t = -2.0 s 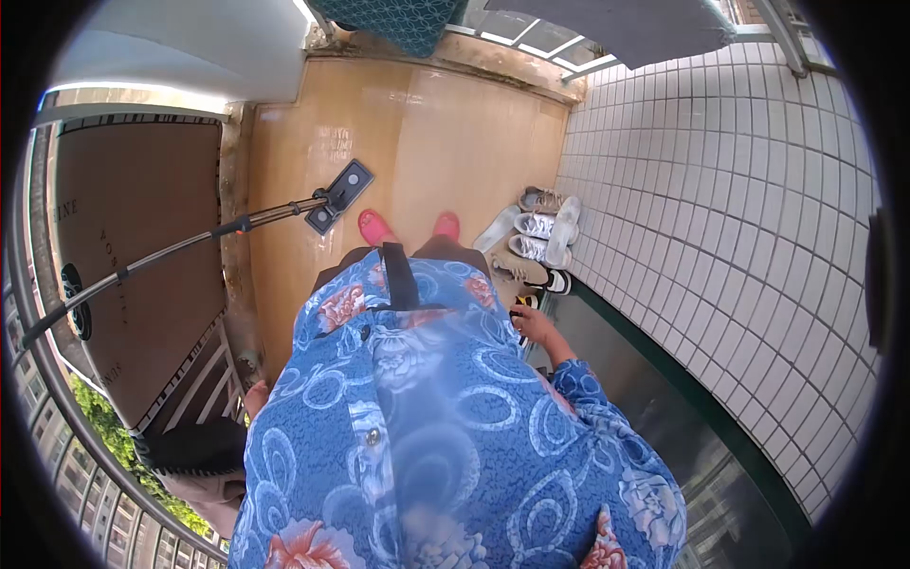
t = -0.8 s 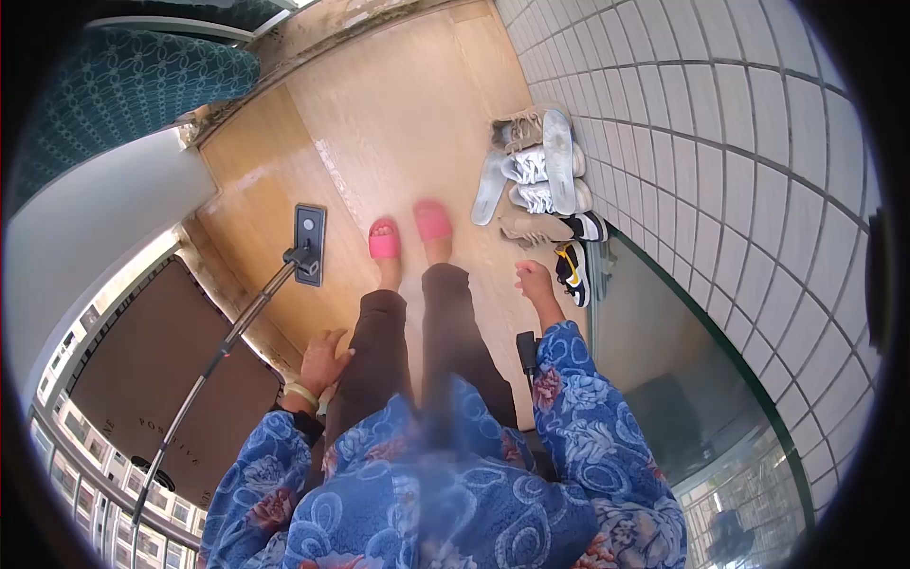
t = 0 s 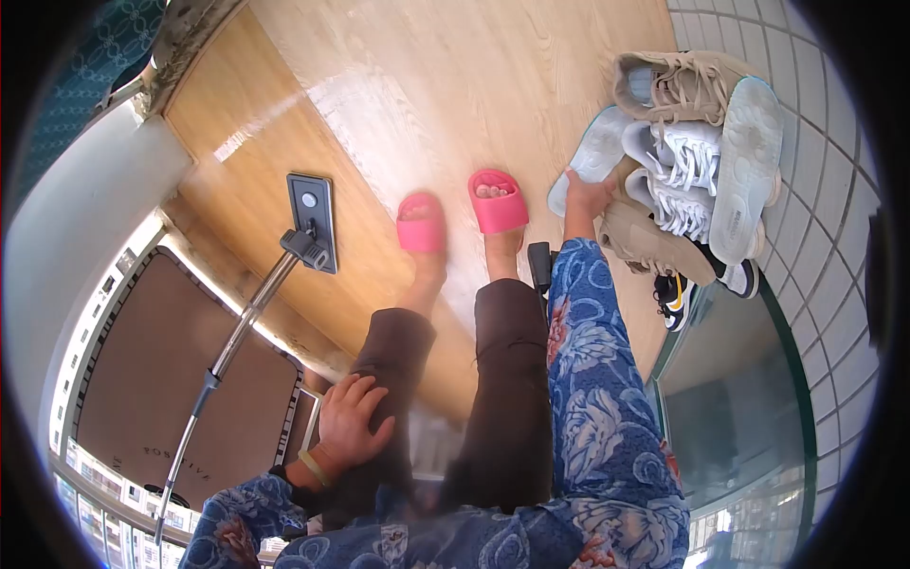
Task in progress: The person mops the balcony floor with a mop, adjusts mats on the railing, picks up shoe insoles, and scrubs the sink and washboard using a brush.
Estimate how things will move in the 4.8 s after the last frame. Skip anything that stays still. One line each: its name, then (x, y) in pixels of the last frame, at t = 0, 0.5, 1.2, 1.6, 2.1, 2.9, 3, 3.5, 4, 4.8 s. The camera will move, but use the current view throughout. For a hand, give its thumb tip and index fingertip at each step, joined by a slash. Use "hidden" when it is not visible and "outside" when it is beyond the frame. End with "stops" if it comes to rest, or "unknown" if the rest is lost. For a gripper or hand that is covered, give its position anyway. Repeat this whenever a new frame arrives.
light blue-grey insole: (591, 159) (606, 256) (716, 190) (591, 467) (520, 528) (714, 292) (733, 263) (716, 255) (714, 265) (714, 265)
light blue-grey insole: (745, 169) (745, 169) (746, 179) hidden hidden hidden hidden (742, 272) (741, 283) (741, 283)
left hand: (389, 421)/(382, 392) (404, 431)/(399, 403) (424, 430)/(415, 406) (382, 423)/(384, 395) (199, 273)/(194, 268) (390, 449)/(404, 416) (399, 454)/(411, 419) (402, 457)/(415, 420) (371, 432)/(394, 412) (272, 474)/(280, 447)
right hand: (572, 172)/(606, 183) (608, 288)/(611, 279) (721, 275)/(724, 266) (594, 481)/(608, 463) (516, 547)/(519, 537) (722, 341)/(736, 329) (737, 313)/(758, 304) (714, 302)/(744, 296) (535, 409)/(529, 404) (333, 479)/(346, 466)

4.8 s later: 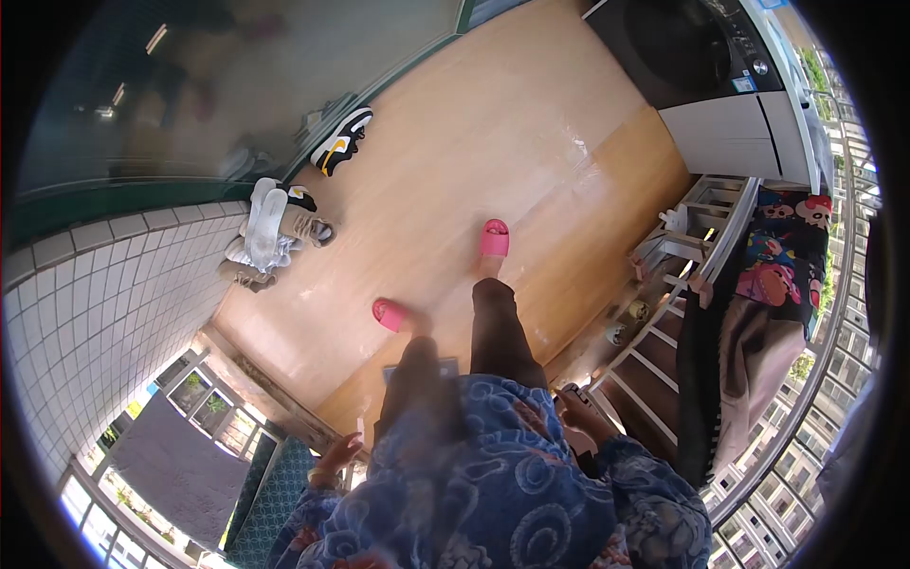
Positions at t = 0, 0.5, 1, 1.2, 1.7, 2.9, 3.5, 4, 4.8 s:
left hand: (360, 445)/(361, 434) (419, 375)/(416, 361) (498, 167)/(492, 177) (521, 139)/(512, 145) (568, 16)/(567, 21) unknown
right hand: (557, 417)/(559, 396) (617, 356)/(611, 351) (617, 367)/(605, 369) (646, 338)/(634, 341) (716, 267)/(706, 272) unknown

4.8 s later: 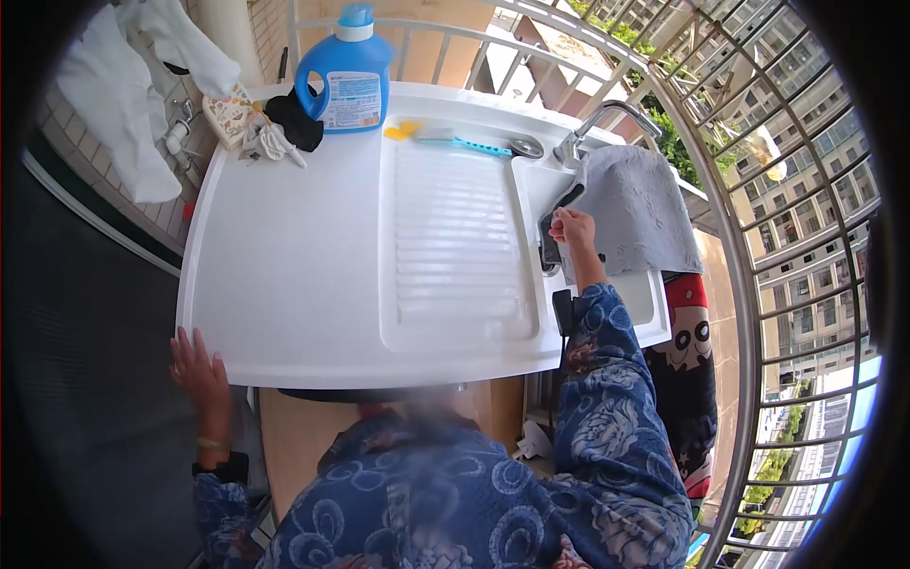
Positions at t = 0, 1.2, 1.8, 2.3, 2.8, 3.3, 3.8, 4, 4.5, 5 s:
grey fluffy mat: (628, 211) (629, 211) (636, 214) (637, 214) (653, 211) (649, 209) (646, 208) (655, 209) (650, 211) (659, 222)
left hand: (212, 357)/(193, 329) (199, 362)/(185, 336) (196, 357)/(182, 334) (514, 313)/(514, 274) (604, 242)/(588, 232) (653, 199)/(638, 198) (669, 235)/(661, 225) (653, 242)/(650, 217) (645, 249)/(625, 257) (645, 269)/(624, 273)
right hand: (558, 208)/(553, 214) (565, 198)/(578, 210) (623, 195)/(622, 198) (628, 194)/(621, 195) (652, 189)/(640, 189) (642, 249)/(648, 225) (634, 246)/(636, 231) (663, 251)/(659, 237) (678, 238)/(682, 221) (667, 232)/(674, 211)

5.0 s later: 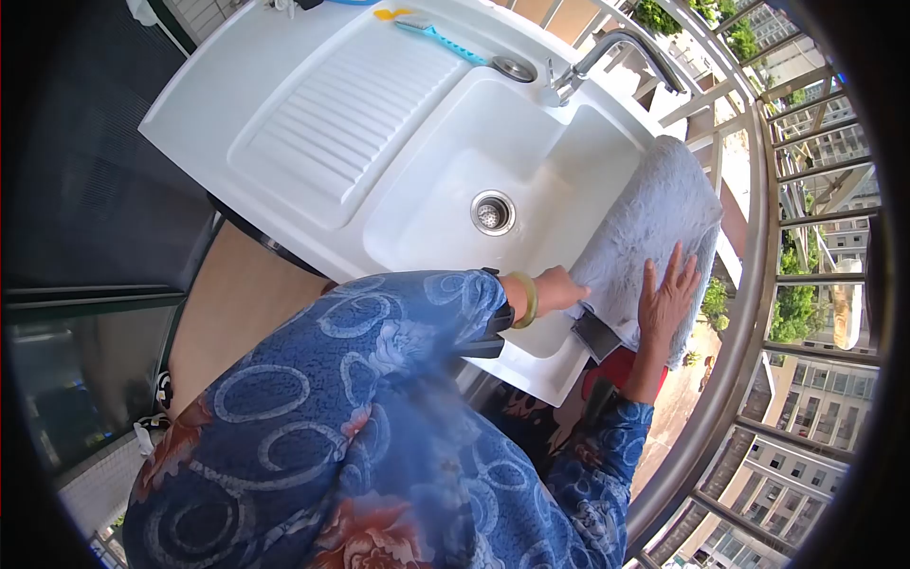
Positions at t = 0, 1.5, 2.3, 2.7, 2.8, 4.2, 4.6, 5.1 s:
grey fluffy mat: (653, 249) (667, 224) stops
chrome faucet: (609, 46) (609, 46) (609, 45) (614, 42) (612, 42) (592, 51) stops
left hand: (589, 294)/(563, 285) (272, 168)/(263, 179) (273, 168)/(265, 176) (272, 169)/(267, 173) (272, 169)/(266, 174) stops
right hand: (650, 263)/(681, 243) (582, 176)/(586, 158) (550, 64)/(560, 64) (571, 69)/(574, 67) (620, 92)/(629, 88) (601, 66)/(599, 71) (547, 57)/(548, 67) (542, 76)/(542, 81)

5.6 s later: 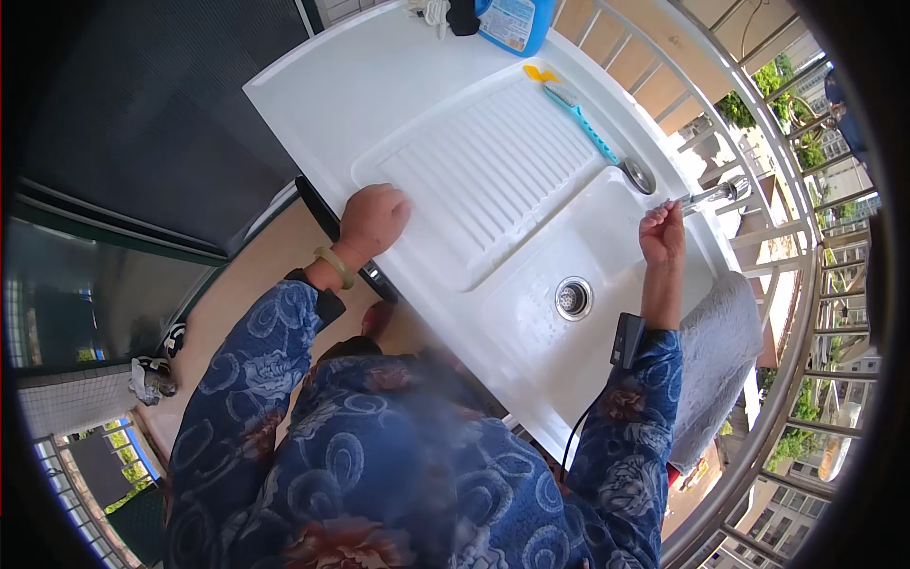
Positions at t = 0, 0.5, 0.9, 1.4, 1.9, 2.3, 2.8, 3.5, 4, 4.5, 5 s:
turquoise scrub brush: (580, 121) (580, 121) (580, 121) (580, 121) (580, 121) (580, 121) (580, 121) (580, 121) (571, 113) (514, 60) (421, 45)
white toothbrush: hidden hidden hidden hidden hidden (440, 10) (440, 10) (440, 10) outside (450, 1) outside
left hand: (406, 203)/(396, 210) (404, 203)/(394, 209) (401, 203)/(394, 208) (402, 202)/(394, 210) (398, 170)/(393, 179) (403, 25)/(395, 31) (416, 35)/(407, 14) (434, 33)/(451, 28) (436, 22)/(460, 14) (448, 3)/(459, 2) outside
right hand: (682, 200)/(671, 210) (690, 189)/(676, 195) (666, 191)/(668, 201) (678, 211)/(677, 211) (687, 247)/(697, 239) (629, 291)/(635, 286) (581, 300)/(586, 292) (580, 161)/(586, 146) (589, 138)/(593, 130) (519, 75)/(523, 73) (443, 45)/(441, 41)

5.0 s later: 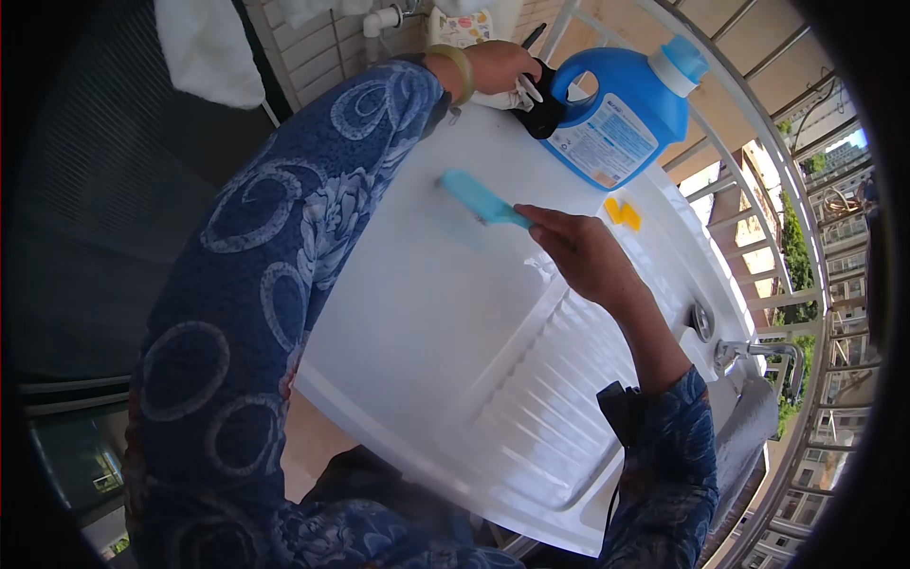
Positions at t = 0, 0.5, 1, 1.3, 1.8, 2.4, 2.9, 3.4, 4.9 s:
turquoise scrub brush: (491, 205) (495, 147) (530, 210) (496, 185) (457, 151) (418, 136) (430, 106) (457, 147) (322, 211)
white toothbrush: (528, 87) (528, 86) (512, 114) (488, 108) (483, 120) (499, 99) hidden hidden (393, 157)
bundle of white shoelaces: (500, 98) (507, 97) (516, 116) (505, 115) (505, 115) (492, 103) (495, 113) (497, 123) (410, 138)
left hand: (511, 85)/(531, 79) (509, 84)/(533, 78) (493, 109)/(534, 96) (455, 78)/(496, 70) (471, 90)/(483, 89) (477, 76)/(485, 77) (470, 81)/(478, 81) (459, 112)/(471, 110) (226, 409)/(214, 387)
right hand: (543, 230)/(530, 211) (531, 168)/(521, 158) (560, 246)/(556, 225) (533, 216)/(525, 199) (493, 191)/(486, 170) (448, 144)/(442, 138) (446, 117)/(452, 119) (490, 172)/(485, 160) (352, 237)/(347, 218)

